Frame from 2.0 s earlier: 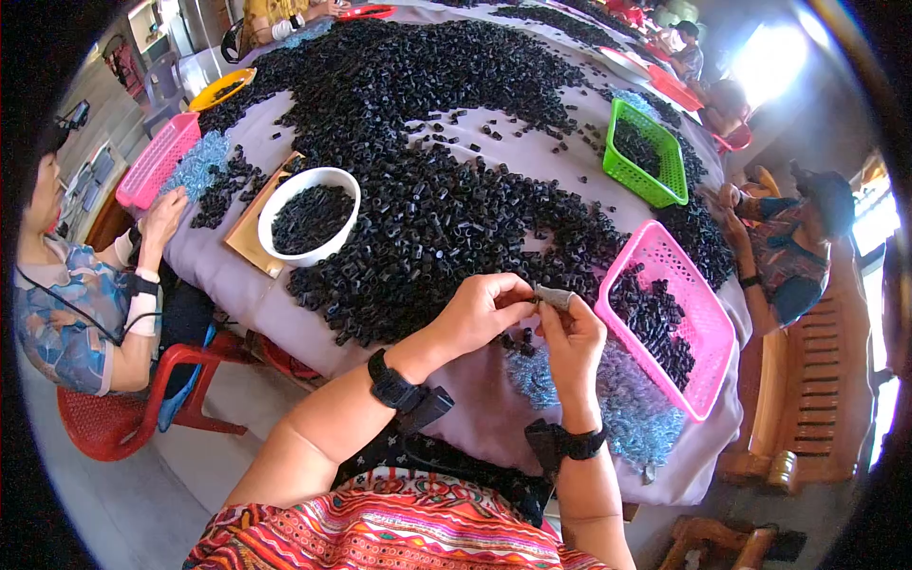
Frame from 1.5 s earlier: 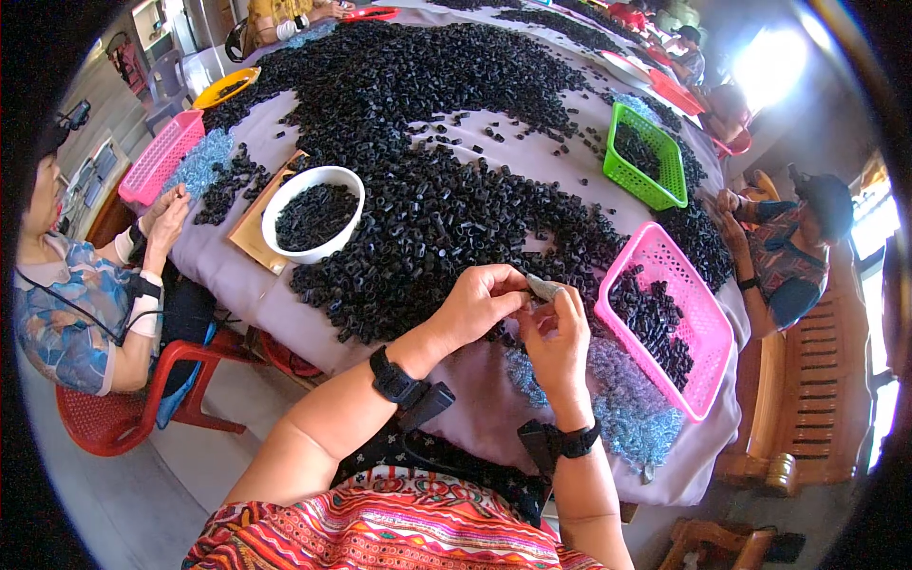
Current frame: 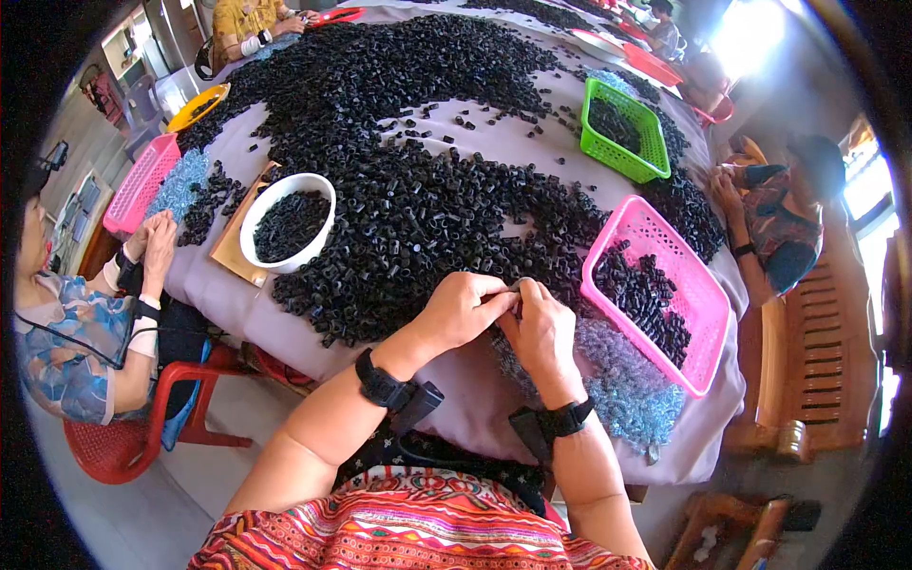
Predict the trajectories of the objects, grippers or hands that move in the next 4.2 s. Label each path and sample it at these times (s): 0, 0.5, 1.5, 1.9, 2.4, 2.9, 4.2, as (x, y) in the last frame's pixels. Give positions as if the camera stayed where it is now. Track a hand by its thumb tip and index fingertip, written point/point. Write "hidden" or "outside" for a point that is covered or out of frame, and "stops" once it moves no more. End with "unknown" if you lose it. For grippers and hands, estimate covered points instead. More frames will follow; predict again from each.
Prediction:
left hand: (511, 296)/(508, 298) (514, 295)/(505, 300) (512, 297)/(504, 300) (494, 270)/(498, 277) (499, 271)/(501, 273) (493, 323)/(499, 310) (510, 330)/(513, 320)
right hand: (507, 308)/(519, 299) (506, 308)/(521, 295) (504, 314)/(518, 296) (517, 285)/(543, 287) (596, 319)/(614, 312) (555, 345)/(557, 342) outside

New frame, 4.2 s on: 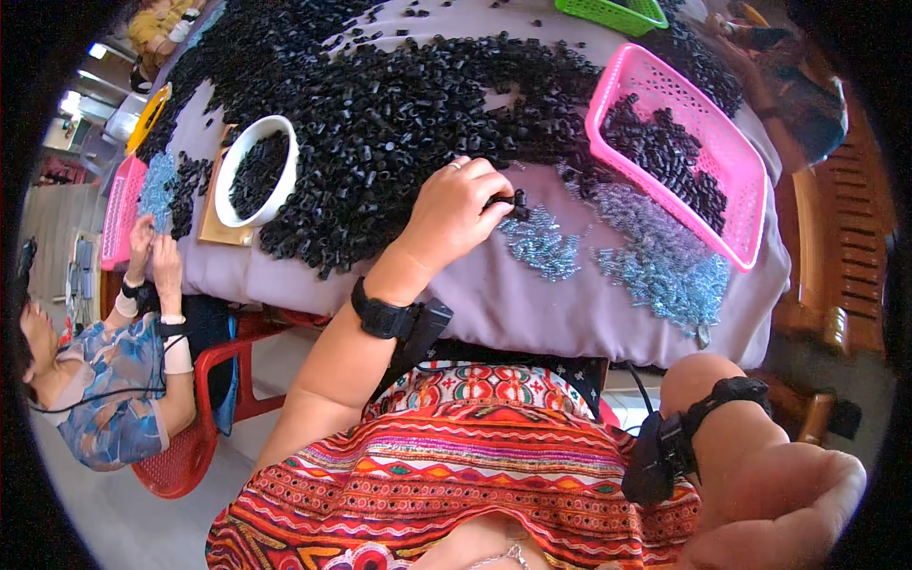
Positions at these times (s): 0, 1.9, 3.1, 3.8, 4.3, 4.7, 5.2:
small black plastic cap: (502, 201) (515, 185) (502, 157) (506, 163) (490, 149) (492, 150) (516, 174)
left hand: (530, 207)/(531, 195) (513, 192)/(512, 180) (499, 165)/(504, 148) (506, 171)/(510, 155) (489, 156)/(487, 141) (492, 158)/(491, 142) (513, 186)/(514, 164)
right hand: outside outside (589, 201)/(601, 198) (556, 222)/(562, 207) (512, 202)/(507, 191) (517, 196)/(509, 176) (530, 180)/(540, 167)

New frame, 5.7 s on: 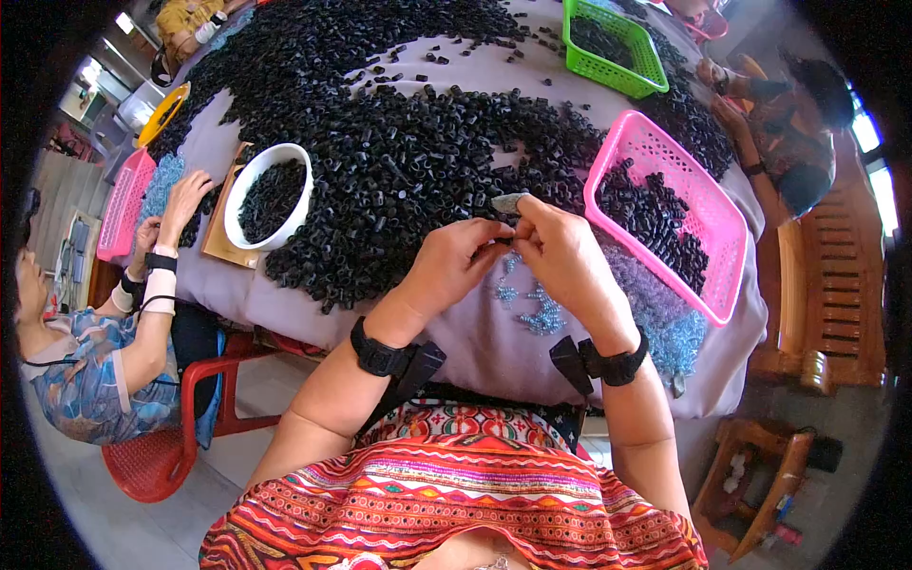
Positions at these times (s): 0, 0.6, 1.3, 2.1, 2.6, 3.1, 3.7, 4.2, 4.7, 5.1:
small black plastic cap: (504, 239) (510, 240) (469, 191) stops
left hand: (498, 248)/(503, 228) (506, 249)/(515, 238) (463, 195)/(467, 186) stops
right hand: (523, 235)/(529, 225) (516, 238)/(511, 229) (497, 201)/(498, 191) (522, 219)/(526, 206) (510, 227)/(509, 205) (530, 209)/(536, 200) (517, 216)/(516, 199) (530, 218)/(532, 206) (532, 202)/(531, 185) (526, 204)/(525, 186)

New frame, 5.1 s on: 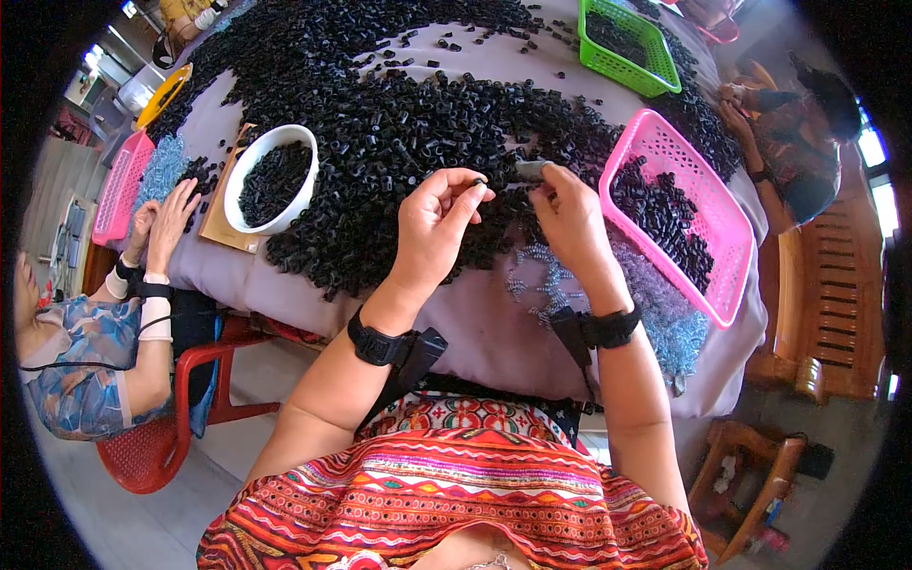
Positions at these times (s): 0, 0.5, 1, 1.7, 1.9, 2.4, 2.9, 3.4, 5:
small black plastic cap: (480, 181) (483, 181) (458, 166) (462, 167) (463, 168) (466, 175) (500, 209) (498, 202) (496, 201)
left hand: (482, 189)/(485, 179) (483, 189)/(487, 180) (458, 173)/(462, 163) unknown
right hand: (537, 197)/(538, 179) (550, 191)/(552, 186) (499, 216)/(495, 195) (520, 200)/(520, 186) (499, 211)/(497, 197) (507, 221)/(496, 204) (516, 195)/(515, 187) (506, 205)/(508, 199) (510, 204)/(510, 200)

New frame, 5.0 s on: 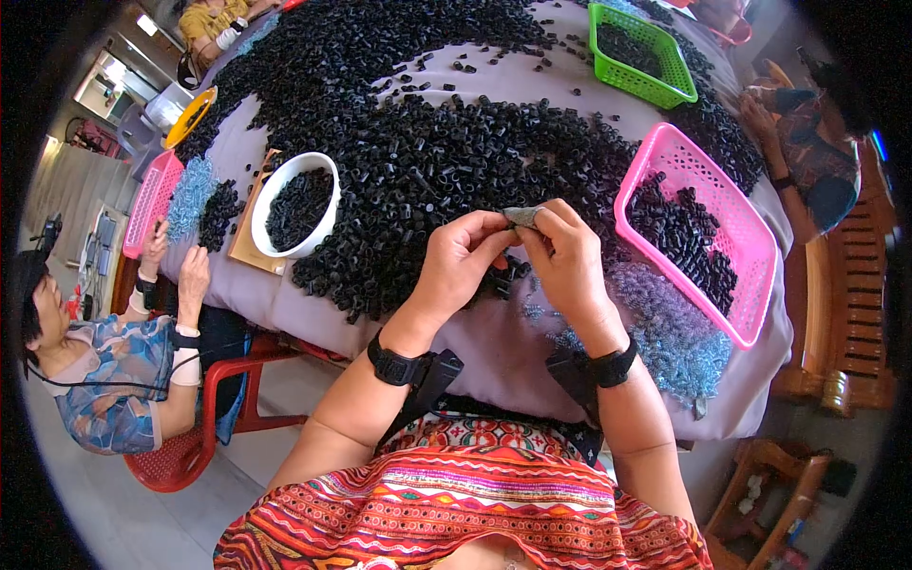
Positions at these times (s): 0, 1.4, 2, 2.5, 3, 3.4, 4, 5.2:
small black plastic cap: (512, 227) (517, 229) (518, 232) (520, 232) (517, 234) (513, 231) (516, 236) (525, 240)
right hand: (526, 230)/(526, 226) (509, 259)/(523, 235) (516, 255)/(528, 242) (514, 253)/(529, 235) (512, 258)/(524, 234) (507, 258)/(515, 229) (507, 261)/(512, 222) (525, 258)/(525, 236)

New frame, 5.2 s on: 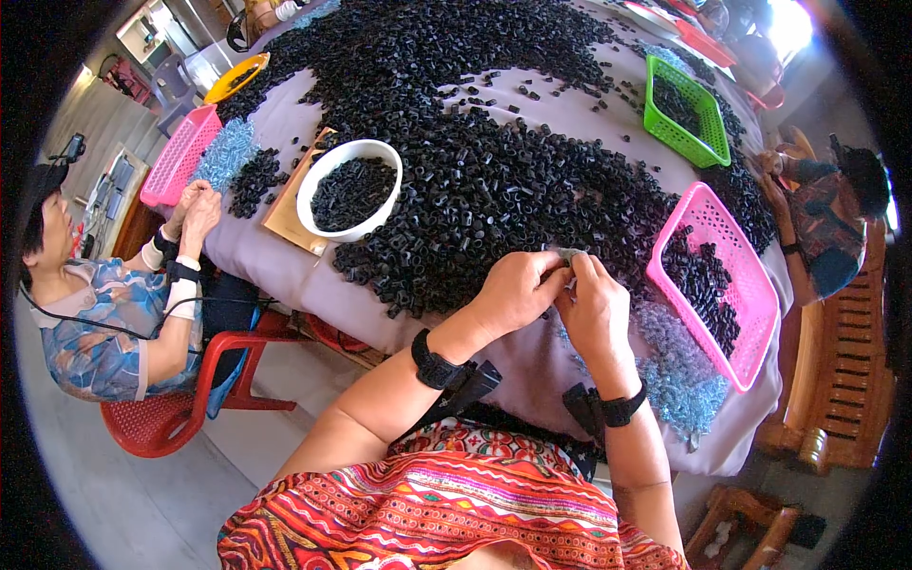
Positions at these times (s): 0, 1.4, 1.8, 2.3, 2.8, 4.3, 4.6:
small black plastic cap: (567, 266) (564, 264) (561, 257) (567, 272) (573, 273) (580, 281) (578, 281)
left hand: (566, 270)/(565, 270) (566, 269)/(569, 275) (562, 262)/(565, 269) (567, 274)/(565, 288) (569, 276)/(572, 287) stops
right hand: (563, 283)/(569, 262) (552, 287)/(560, 247) (555, 280)/(566, 252) (551, 290)/(573, 279) (550, 294)/(574, 264) (588, 286)/(600, 289) (585, 287)/(594, 289)

